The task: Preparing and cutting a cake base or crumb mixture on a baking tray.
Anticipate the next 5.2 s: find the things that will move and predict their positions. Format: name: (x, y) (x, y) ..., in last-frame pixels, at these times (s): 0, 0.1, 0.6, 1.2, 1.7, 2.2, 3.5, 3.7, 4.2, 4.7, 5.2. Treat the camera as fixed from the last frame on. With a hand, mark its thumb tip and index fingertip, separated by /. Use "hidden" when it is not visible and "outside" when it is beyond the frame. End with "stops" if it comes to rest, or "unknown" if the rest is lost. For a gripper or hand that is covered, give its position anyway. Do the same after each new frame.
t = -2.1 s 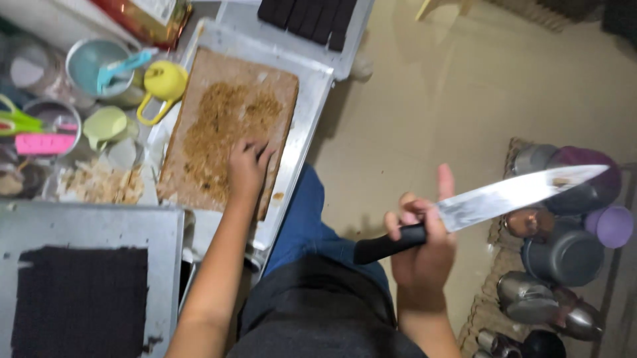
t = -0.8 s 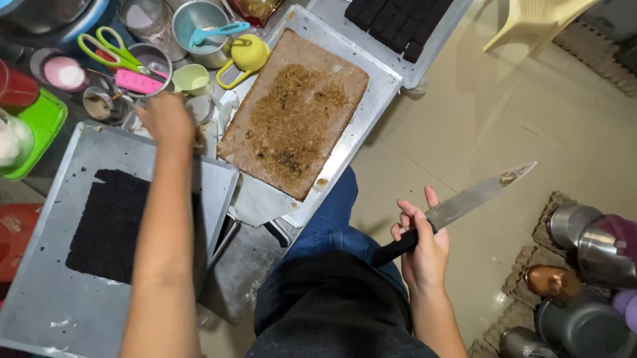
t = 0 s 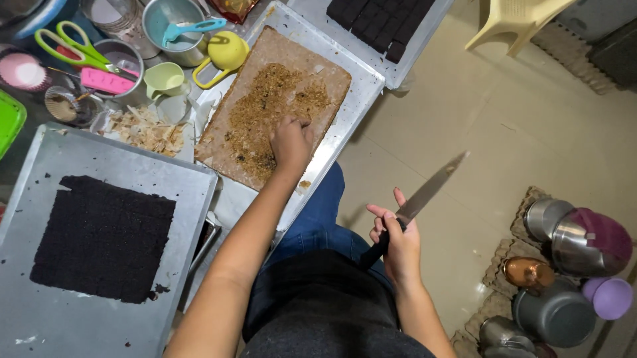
kitchen knife with black handle: (413, 206) (408, 203) (405, 201) (401, 200) (395, 196) (393, 198) (376, 196) (330, 167) (311, 135) (313, 134) (319, 119)
left hand: (310, 128)/(308, 125) (314, 127)/(308, 125) (307, 131)/(308, 132) (314, 134)/(310, 133) (307, 161)/(297, 149) (305, 167)/(303, 161) (210, 139)/(196, 145) (119, 135)/(113, 129) (276, 125)/(273, 108) (291, 134)/(281, 108) (291, 134)/(281, 108)
right hand: (387, 212)/(400, 191) (385, 212)/(398, 191) (384, 209)/(395, 188) (382, 210)/(391, 191) (378, 205)/(387, 185) (375, 208)/(383, 189) (361, 205)/(369, 185) (337, 186)/(344, 161) (318, 150)/(317, 134) (318, 150)/(319, 132) (320, 136)/(322, 118)

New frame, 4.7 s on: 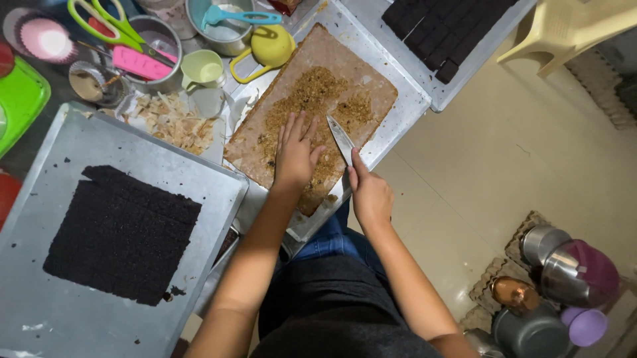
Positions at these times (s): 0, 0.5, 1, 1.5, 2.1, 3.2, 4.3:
kitchen knife with black handle: (347, 152) (356, 137) (381, 150) (391, 158) (400, 173) (407, 180) (392, 178)
left hand: (322, 147)/(317, 118) (323, 147)/(316, 118) (337, 112)/(330, 100) (341, 106)/(334, 103) (322, 100)/(320, 99) (268, 96)/(263, 95) (310, 122)/(295, 117)
right hand: (350, 170)/(354, 151) (353, 155)/(359, 136) (380, 173)/(386, 155) (389, 180)/(397, 164) (398, 189)/(406, 174) (405, 196)/(413, 183) (392, 198)/(399, 183)

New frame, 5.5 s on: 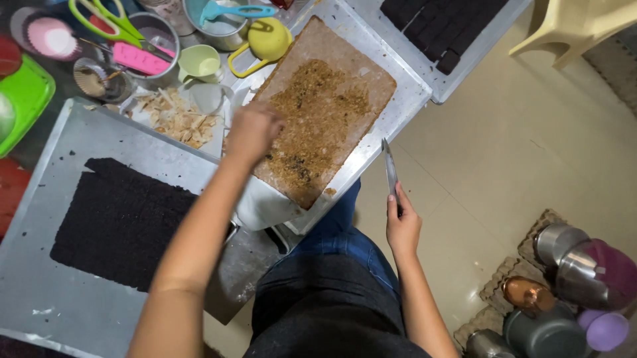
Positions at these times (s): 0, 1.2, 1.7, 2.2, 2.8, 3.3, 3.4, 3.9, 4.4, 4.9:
kitchen knife with black handle: (392, 179) (387, 181) (354, 143) (351, 134) (349, 133) (347, 127) (355, 118) (402, 107) (398, 101) (400, 102)
left hand: (277, 121)/(275, 119) (145, 110)/(136, 95) (295, 106)/(298, 92) (323, 101)/(332, 82) (320, 105)/(336, 83) (321, 107)/(337, 84) (321, 106)/(337, 85) (344, 94)/(344, 78) (336, 85)/(336, 85) (236, 80)/(234, 69)
right hand: (391, 197)/(398, 183) (387, 199)/(394, 186) (354, 165)/(361, 144) (348, 155)/(350, 137) (344, 154)/(348, 136) (346, 146)/(351, 129) (352, 137)/(357, 121) (395, 122)/(403, 107) stops

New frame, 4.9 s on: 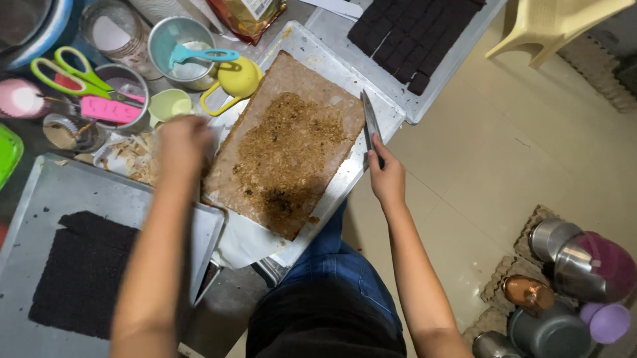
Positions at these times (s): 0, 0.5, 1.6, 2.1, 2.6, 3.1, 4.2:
kitchen knife with black handle: (374, 133) (377, 129) (376, 132) (377, 129) (347, 152) (342, 148) (343, 140)
left hand: (207, 130)/(205, 119) (228, 121)/(229, 116) (303, 94)/(302, 93) (139, 133)/(139, 124) (145, 150)/(142, 146) (318, 128)/(289, 91) (315, 112)/(302, 82)
right hand: (370, 152)/(375, 135) (367, 151)/(375, 134) (366, 149)/(376, 131) (368, 149)/(378, 132) (348, 175)/(346, 156) (343, 169)/(342, 150) (342, 158)/(342, 140)

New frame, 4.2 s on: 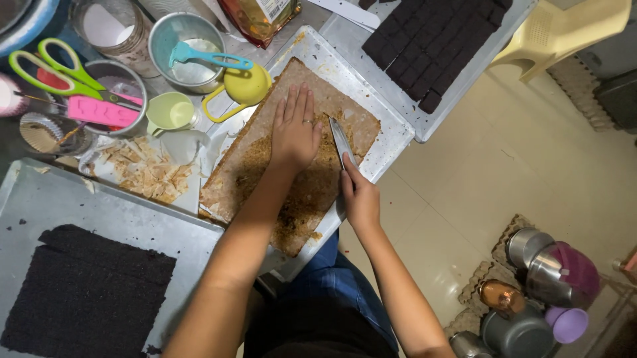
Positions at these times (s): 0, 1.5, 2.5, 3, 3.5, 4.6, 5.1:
kitchen knife with black handle: (346, 156) (346, 153) (353, 148) (349, 149) (363, 141) (385, 134) (385, 137)
left hand: (319, 123)/(308, 90) (318, 125)/(307, 91) (319, 126)/(308, 93) (320, 126)/(310, 93) (320, 128)/(311, 94) (296, 97)/(292, 94) (118, 157)/(102, 158)
right hand: (344, 175)/(346, 156) (339, 175)/(343, 154) (352, 171)/(353, 150) (345, 171)/(348, 151) (363, 153)/(364, 137) (381, 151)/(387, 135) (380, 155)/(386, 138)

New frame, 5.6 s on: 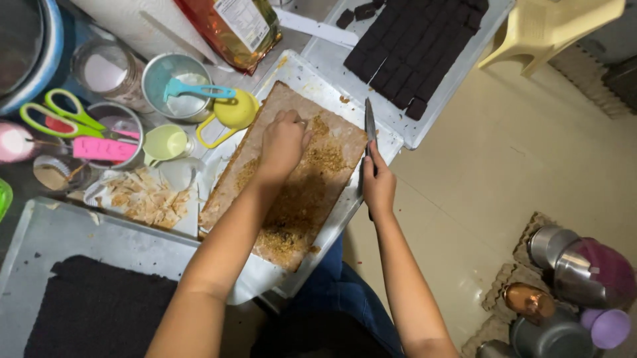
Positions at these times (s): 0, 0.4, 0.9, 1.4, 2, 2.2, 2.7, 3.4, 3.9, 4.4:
kitchen knife with black handle: (371, 140) (370, 132) (369, 134) (370, 136) (330, 102) (319, 114) (231, 145) (323, 126) (134, 233) (320, 131)
left hand: (309, 131)/(303, 126) (307, 129)/(306, 126) (282, 118)/(280, 118) (301, 130)/(297, 129) (239, 128)/(239, 123) (158, 168)/(151, 167) (102, 211)/(99, 212) (96, 258)/(98, 248) (99, 305)/(97, 296) (119, 299)/(120, 298)
right hand: (368, 156)/(373, 140) (366, 150)/(371, 133) (366, 151)/(371, 135) (367, 154)/(371, 136) (322, 130)/(341, 129) (318, 132)/(331, 123) (249, 170)/(255, 166) (340, 135)/(339, 122) (178, 233)/(163, 215) (323, 148)/(324, 132)

